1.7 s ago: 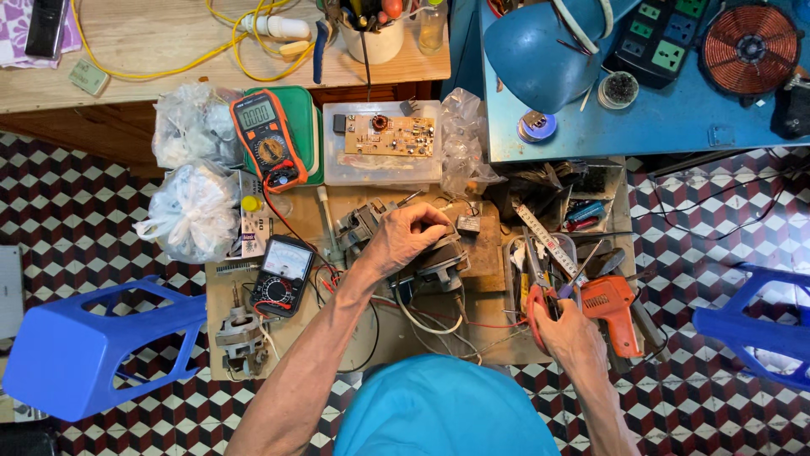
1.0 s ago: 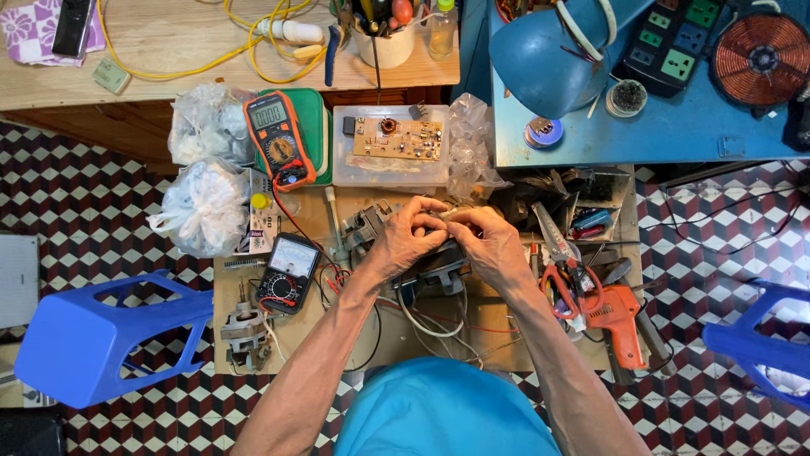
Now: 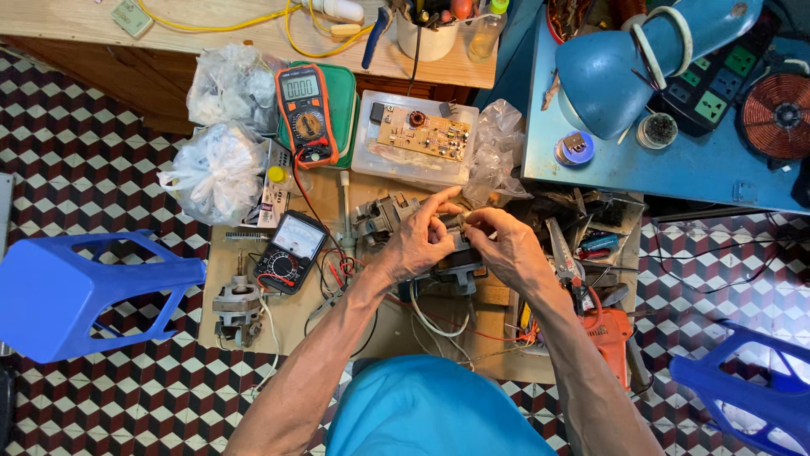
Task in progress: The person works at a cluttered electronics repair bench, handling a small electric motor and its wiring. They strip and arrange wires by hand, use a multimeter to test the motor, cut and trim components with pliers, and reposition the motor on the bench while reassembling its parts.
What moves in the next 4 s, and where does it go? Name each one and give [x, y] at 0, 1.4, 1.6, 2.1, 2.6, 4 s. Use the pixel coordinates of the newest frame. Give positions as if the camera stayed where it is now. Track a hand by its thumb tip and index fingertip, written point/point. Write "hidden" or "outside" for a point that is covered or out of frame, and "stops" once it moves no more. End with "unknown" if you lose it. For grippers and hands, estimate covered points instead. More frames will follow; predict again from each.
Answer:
grey fan motor with gearbox and wires: [456, 253] [464, 253] [464, 253] [457, 249] [479, 248] [502, 253]
left hand: [450, 240]/[457, 188] [463, 233]/[460, 229] [463, 231]/[460, 226] [434, 266]/[403, 237] [488, 278]/[454, 225] [506, 285]/[485, 235]
right hand: [472, 231]/[470, 220] [489, 233]/[490, 225] [476, 237]/[479, 233] [484, 231]/[485, 233] [520, 236]/[503, 242] [532, 259]/[525, 262]

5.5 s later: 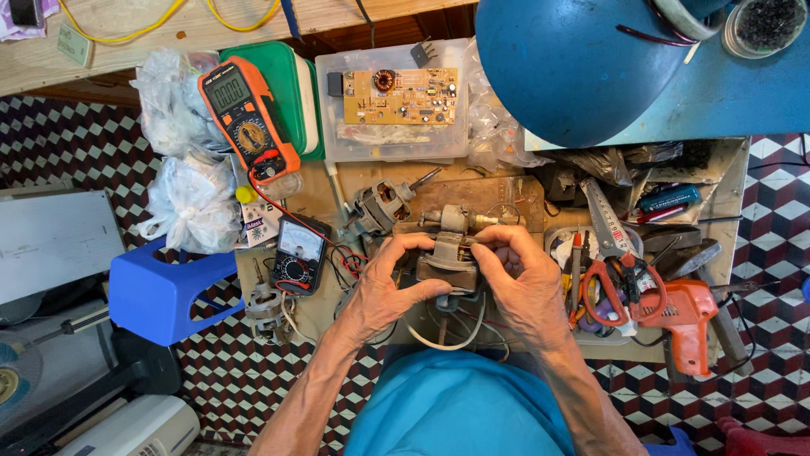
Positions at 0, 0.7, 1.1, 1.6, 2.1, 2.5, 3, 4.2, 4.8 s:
left hand: [444, 290]/[430, 246] [452, 290]/[436, 243] [453, 289]/[437, 244] [454, 290]/[439, 243] [451, 294]/[440, 245] [452, 293]/[442, 246] [437, 296]/[433, 249] [461, 309]/[433, 243] [454, 312]/[435, 246]
right hand: [477, 252]/[479, 243] [492, 262]/[480, 247] [494, 262]/[482, 249] [483, 266]/[479, 253] [481, 261]/[478, 254] [481, 257]/[478, 253] [471, 265]/[468, 257] [473, 269]/[471, 259] [468, 276]/[473, 267]

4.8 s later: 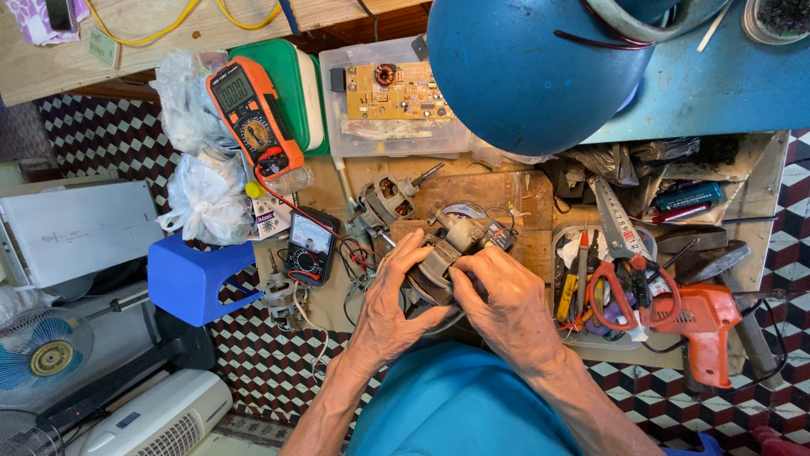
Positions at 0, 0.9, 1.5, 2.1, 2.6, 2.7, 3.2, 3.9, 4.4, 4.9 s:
grey fan motor with gearbox and wires: [443, 262] [441, 258] [440, 254] [444, 260] [447, 277] [449, 273] [456, 249] [452, 258] [448, 249] [436, 255]
large red-handled scissors: [626, 258] [626, 258] [626, 258] [626, 258] [626, 258] [626, 258] [643, 259] [786, 348] [631, 323] [578, 324]
left hand: [446, 313]/[427, 246] [452, 304]/[428, 238] [450, 300]/[430, 234] [450, 301]/[430, 233] [463, 309]/[427, 246] [474, 302]/[426, 241] [476, 271]/[422, 227] [477, 279]/[421, 233] [472, 263]/[419, 221] [462, 268]/[413, 234]
right hand: [456, 278]/[461, 269] [463, 265]/[463, 257] [467, 259]/[471, 255] [652, 320]/[648, 297] [707, 392]/[684, 379] [655, 348]/[668, 333] [643, 306]/[678, 258] [724, 373]/[718, 380] [626, 355]/[639, 355] [576, 349]/[606, 360]

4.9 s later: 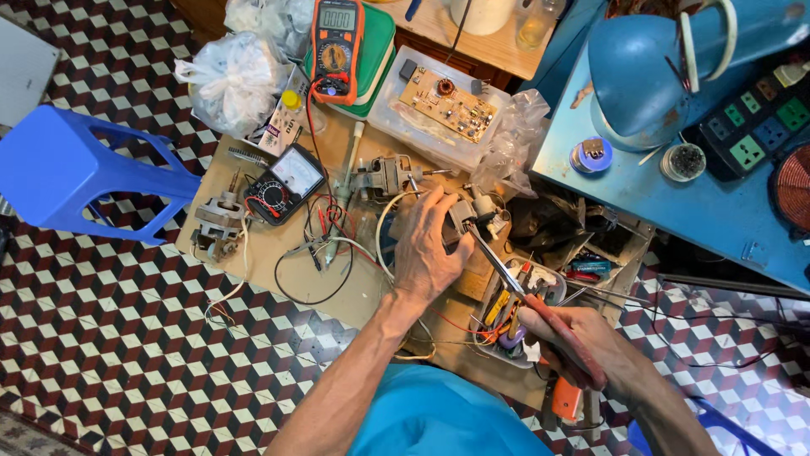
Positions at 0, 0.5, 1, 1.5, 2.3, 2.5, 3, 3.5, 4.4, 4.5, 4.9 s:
large red-handled scissors: [532, 301] [532, 286] [544, 270] [543, 258] [538, 255] [534, 256] [534, 257] [539, 246] [536, 267] [535, 270] [531, 278]
right hand: [529, 314]/[533, 342] [530, 291]/[542, 338] [532, 269]/[578, 324] [534, 244]/[573, 307] [531, 232]/[571, 306] [526, 236]/[565, 307] [526, 236]/[566, 305] [522, 215]/[554, 287] [525, 273]/[535, 296] [523, 275]/[551, 312] [523, 284]/[560, 334]

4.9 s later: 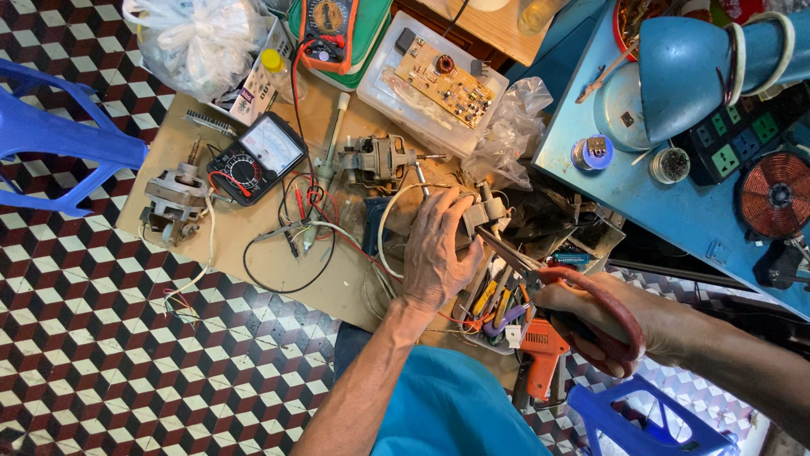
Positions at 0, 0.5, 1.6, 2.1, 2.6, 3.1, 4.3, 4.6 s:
grey fan motor with gearbox and wires: [472, 217] [472, 216] [474, 218] [473, 212] [473, 212] [472, 212] [452, 219] [452, 219]
large red-handled scissors: [544, 280] [541, 285] [537, 292] [533, 293] [538, 291] [538, 290] [530, 371] [516, 405]
left hand: [477, 239]/[466, 197] [477, 238]/[467, 197] [478, 241]/[471, 199] [480, 236]/[471, 196] [478, 234]/[471, 192] [479, 232]/[470, 192] [530, 322]/[526, 317] [533, 314]/[535, 301]
right hand: [536, 285]/[571, 335] [539, 308]/[565, 344] [529, 309]/[555, 347] [527, 306]/[534, 345] [529, 304]/[549, 335] [539, 304]/[544, 339] [514, 379]/[517, 405] [506, 410]/[502, 430]

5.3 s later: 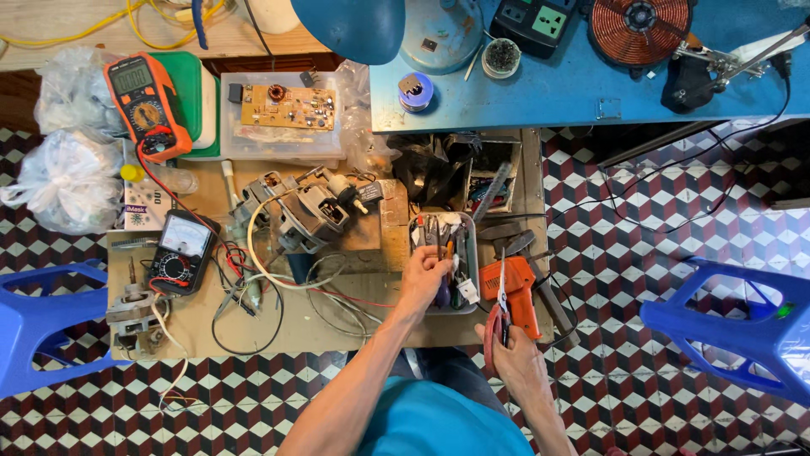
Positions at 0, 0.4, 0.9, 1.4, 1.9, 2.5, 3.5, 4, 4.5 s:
grey fan motor with gearbox and wires: [316, 213] [316, 213] [316, 213] [316, 213] [311, 196] [315, 195] [284, 197] [284, 197] [303, 192]
large red-handled scissors: [499, 313] [458, 276] [457, 268] stops
small orange-handled cutting pliers: [442, 251] [440, 256] [458, 236] [383, 212] [363, 201] [364, 197] [376, 228] [364, 216] [344, 185]
left hand: [455, 254]/[450, 243] [432, 268]/[438, 249] [440, 242]/[447, 223] [321, 243]/[286, 217] [326, 219]/[276, 175] [330, 218]/[282, 174] [344, 225]/[365, 221] [308, 226]/[328, 209] [328, 214]/[269, 175]
right hand: [479, 326]/[500, 355] [455, 292]/[472, 288] [469, 211]/[462, 210] [376, 224]/[384, 212] [357, 213]/[391, 231] [358, 212]/[383, 225] [374, 263]/[404, 284] [357, 241]/[377, 240] [352, 202]/[341, 164]

